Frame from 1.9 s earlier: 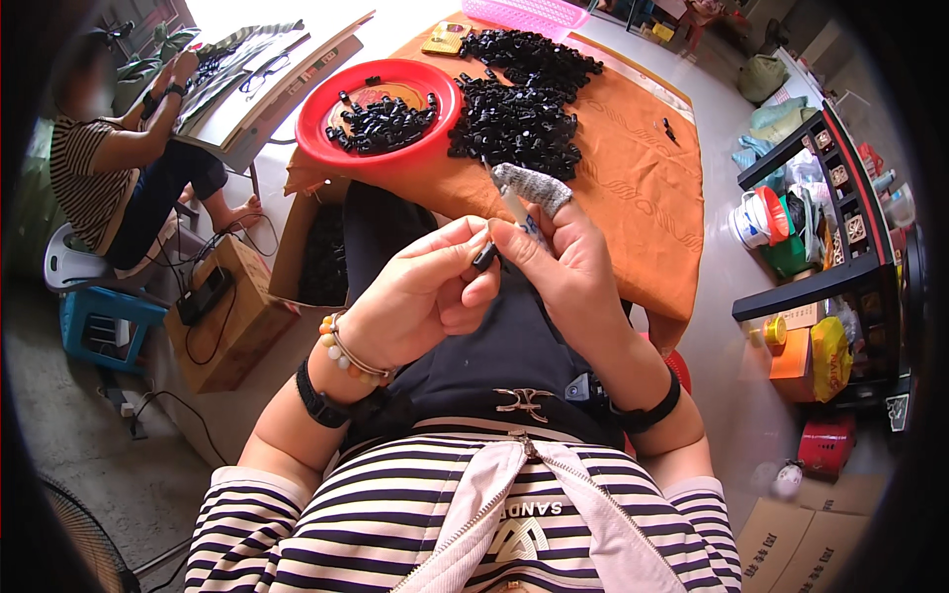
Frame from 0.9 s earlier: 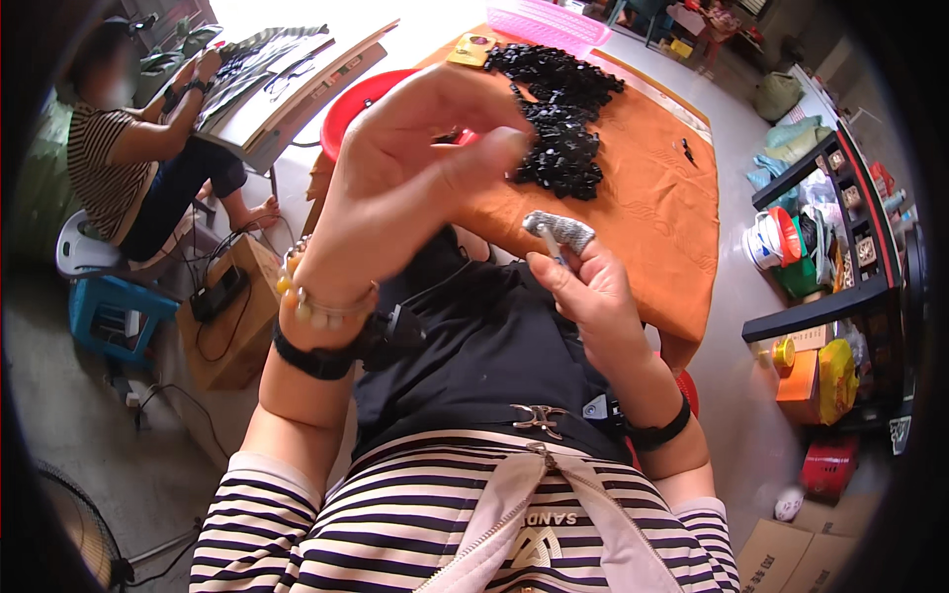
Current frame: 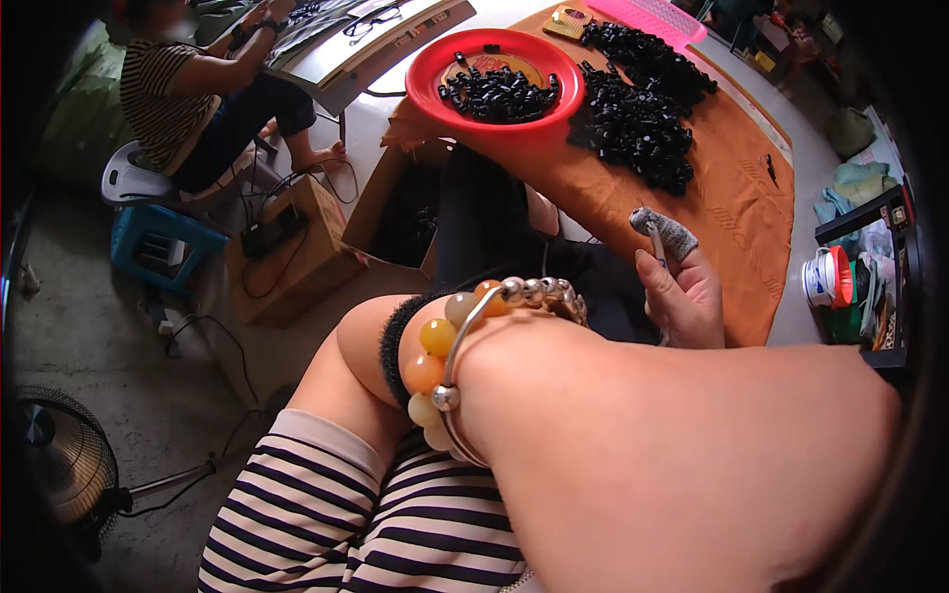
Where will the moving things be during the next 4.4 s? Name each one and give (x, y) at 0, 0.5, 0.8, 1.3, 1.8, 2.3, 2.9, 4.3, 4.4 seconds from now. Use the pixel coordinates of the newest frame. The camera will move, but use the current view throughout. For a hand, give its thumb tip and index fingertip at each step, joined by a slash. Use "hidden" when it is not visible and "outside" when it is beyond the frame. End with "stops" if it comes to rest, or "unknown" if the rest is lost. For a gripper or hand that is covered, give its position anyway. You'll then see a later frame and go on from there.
small knife with tape-wrapped handle: (657, 243) (653, 245) (653, 245) (652, 245) (651, 244) (694, 188) (679, 180) (653, 182) (649, 186)
left hand: (864, 385)/(831, 326) (846, 419)/(818, 363) (833, 447)/(803, 391) (811, 483)/(780, 428) (788, 507)/(758, 454) (627, 182)/(612, 191) (620, 212)/(609, 219) (618, 159)/(628, 165) (617, 160)/(628, 166)
right hand: (643, 259)/(640, 223) (638, 260)/(637, 224) (639, 260)/(636, 225) (638, 260)/(637, 224) (637, 259)/(634, 224) (686, 190)/(677, 188) (665, 191)/(697, 163) (651, 186)/(653, 162) (649, 188)/(649, 164)

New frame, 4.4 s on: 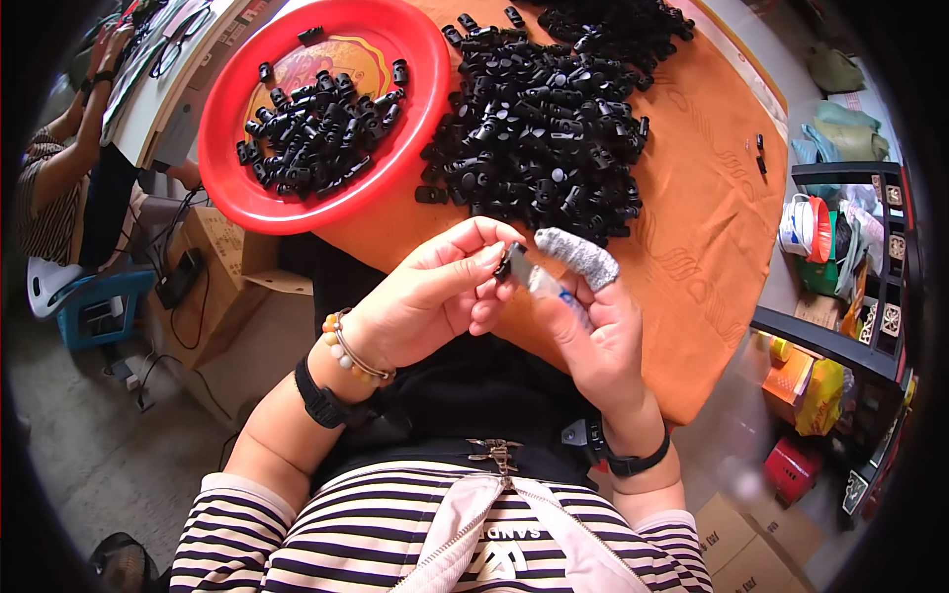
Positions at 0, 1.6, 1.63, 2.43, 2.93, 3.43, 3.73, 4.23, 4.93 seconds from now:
small knife with tape-wrapped handle: (549, 288) (518, 291) (518, 292) (520, 294) (519, 293) (517, 292) (524, 282) (536, 236) (558, 216)
black plastic cord lock: (509, 261) (494, 249) (493, 249) (498, 254) (496, 253) (493, 252) (489, 258) (500, 266) (501, 269)
left hand: (493, 254)/(518, 247) (474, 243)/(489, 230) (473, 244)/(488, 231) (481, 251)/(491, 232) (477, 251)/(487, 233) (473, 251)/(486, 235) (471, 250)/(481, 236) (483, 258)/(498, 249) (483, 256)/(502, 252)
right hand: (545, 300)/(559, 232) (510, 308)/(520, 249) (509, 309)/(520, 250) (513, 314)/(522, 249) (510, 313)/(519, 255) (510, 311)/(517, 249) (513, 303)/(517, 250) (539, 260)/(551, 189) (544, 233)/(554, 185)

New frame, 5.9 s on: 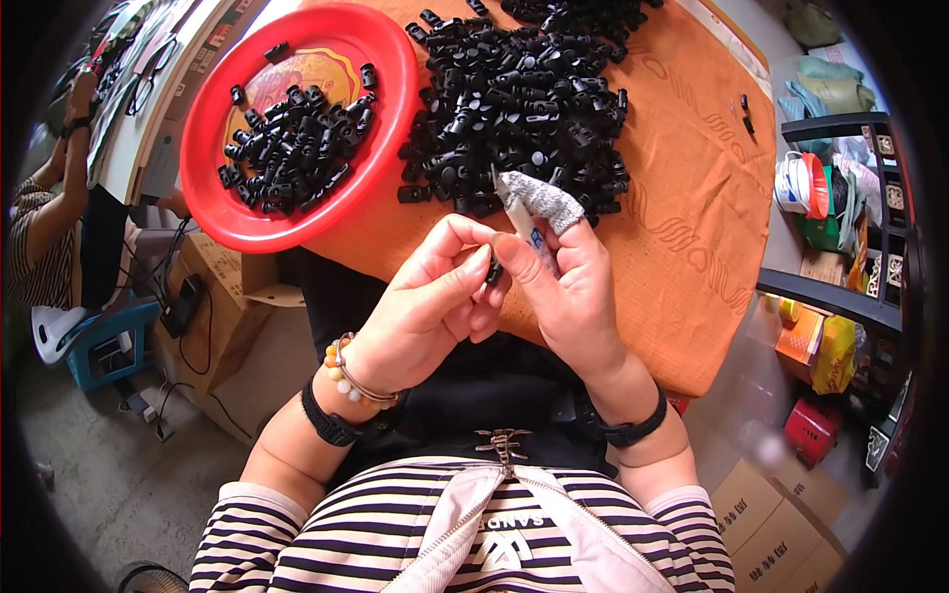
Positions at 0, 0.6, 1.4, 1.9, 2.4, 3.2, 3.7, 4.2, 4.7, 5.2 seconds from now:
small knife with tape-wrapped handle: (522, 219) (671, 183) (580, 221) (548, 262) (520, 286) (516, 284) (520, 276) (513, 288) (514, 290) (522, 277)
black plastic cord lock: (492, 268) (431, 219) hidden hidden hidden hidden hidden hidden hidden hidden
black plastic cord lock: hidden hidden hidden (517, 253) (486, 246) (489, 250) (485, 255) (487, 249) (486, 253) (484, 260)
left hand: (478, 253)/(497, 248) (418, 219)/(425, 197) (485, 257)/(503, 236) (500, 242)/(521, 236) (465, 234)/(481, 224) (469, 233)/(477, 232) (465, 239)/(474, 233) (471, 233)/(475, 232) (469, 240)/(473, 240) (468, 241)/(474, 238)
right hand: (503, 242)/(511, 188) (652, 190)/(671, 157) (560, 232)/(596, 185) (524, 279)/(550, 210) (513, 301)/(516, 238) (511, 304)/(514, 239) (514, 298)/(517, 239) (503, 313)/(513, 242) (504, 314)/(508, 246) (516, 300)/(514, 244)

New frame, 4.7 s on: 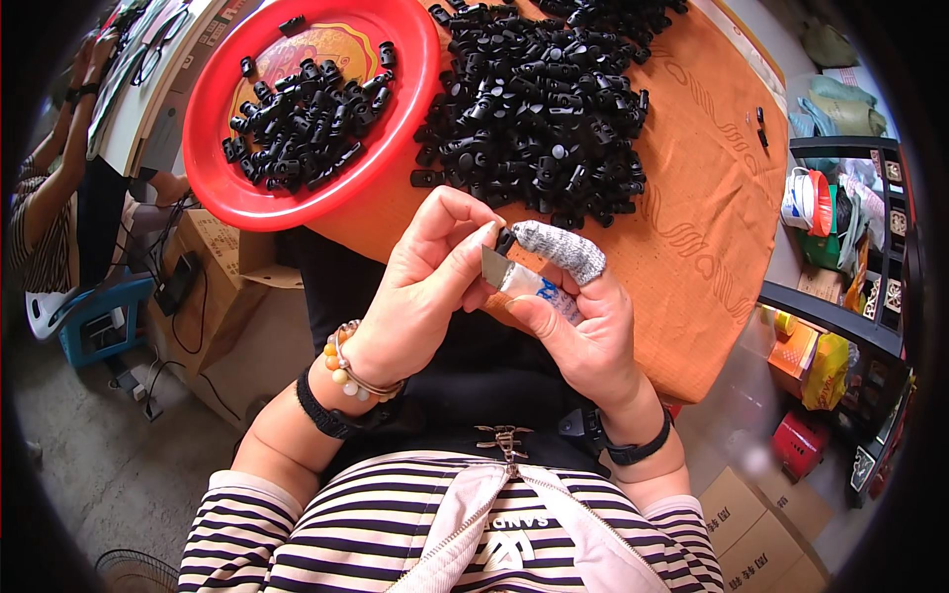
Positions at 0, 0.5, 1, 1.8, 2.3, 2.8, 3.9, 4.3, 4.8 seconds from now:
small knife with tape-wrapped handle: (528, 283) (537, 271) (542, 228) (652, 206) (586, 218) (583, 252) (525, 283) stops
black plastic cord lock: (503, 243) (499, 251) (512, 255) (294, 121) hidden hidden hidden hidden hidden
black plastic cord lock: hidden hidden hidden (564, 221) (550, 235) (535, 251) (501, 241) stops
left hand: (487, 229)/(490, 228) (484, 229)/(491, 227) (498, 234)/(506, 233) (259, 142)/(286, 112) (395, 181)/(421, 158) (512, 240)/(533, 253) (481, 219)/(499, 225) (480, 214)/(494, 225) (473, 220)/(486, 218)
right hand: (517, 307)/(525, 237) (530, 293)/(530, 236) (527, 263)/(541, 176) (633, 217)/(653, 174) (558, 232)/(612, 178) (543, 276)/(585, 197) (514, 299)/(524, 246) (511, 298)/(520, 244) (511, 298)/(516, 244)

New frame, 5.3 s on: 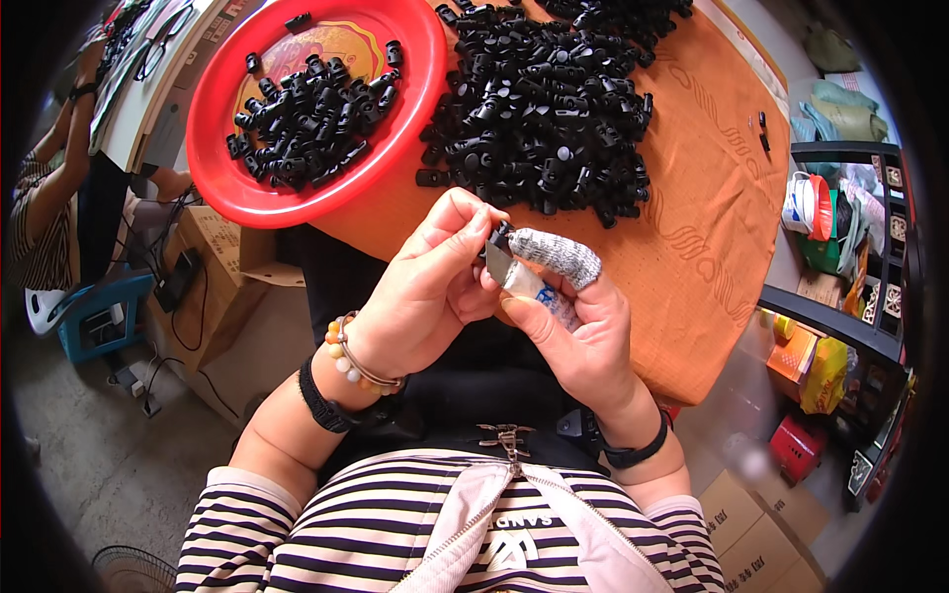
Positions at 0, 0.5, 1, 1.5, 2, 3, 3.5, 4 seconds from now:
small knife with tape-wrapped handle: (526, 283) (524, 286) (533, 272) (526, 226) (582, 212) (591, 267) (582, 282) (581, 252)
black plastic cord lock: (497, 240) (499, 241) (490, 245) (488, 265) (472, 240) hidden hidden hidden
black plastic cord lock: hidden hidden hidden hidden hidden (564, 271) (548, 288) (517, 248)
left hand: (478, 216)/(490, 224) (478, 221)/(489, 229) (474, 220)/(490, 227) (480, 234)/(496, 242) (462, 214)/(481, 215) (493, 242)/(509, 231) (523, 267)/(535, 256) (503, 243)/(530, 225)
right hand: (515, 302)/(521, 243) (511, 305)/(517, 247) (524, 302)/(524, 243) (509, 245)/(517, 194) (558, 231)/(577, 180) (580, 283)/(592, 220) (569, 301)/(584, 225) (579, 279)/(584, 205)

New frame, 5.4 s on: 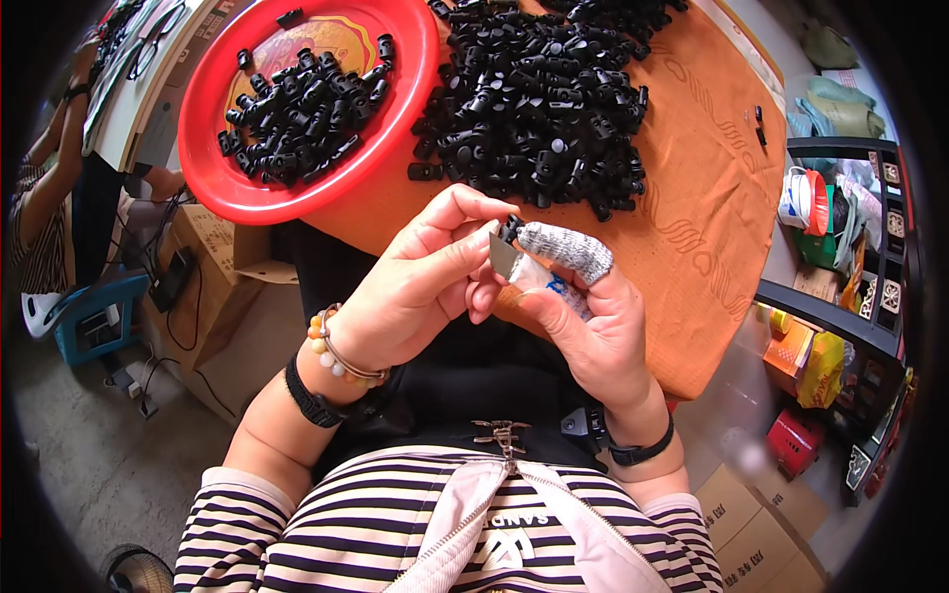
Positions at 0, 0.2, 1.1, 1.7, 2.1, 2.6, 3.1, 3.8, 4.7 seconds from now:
small knife with tape-wrapped handle: (534, 276) (533, 273) (531, 280) (530, 280) (529, 279) (532, 281) (529, 277) (557, 223) (652, 220)
black plastic cord lock: (509, 231) (510, 230) (507, 239) (505, 235) (503, 234) (506, 236) (504, 233) (507, 240) (297, 120)
left hand: (485, 233)/(506, 208) (486, 234)/(507, 207) (480, 239)/(499, 218) (478, 240)/(498, 214) (480, 242)/(498, 206) (482, 247)/(496, 209) (478, 237)/(496, 209) (482, 234)/(506, 214) (271, 144)/(290, 99)
right hand: (532, 297)/(528, 238) (532, 297)/(528, 239) (536, 298)/(524, 248) (529, 303)/(525, 244) (529, 303)/(527, 241) (529, 306)/(528, 243) (530, 299)/(523, 250) (551, 256)/(555, 181) (621, 223)/(652, 181)

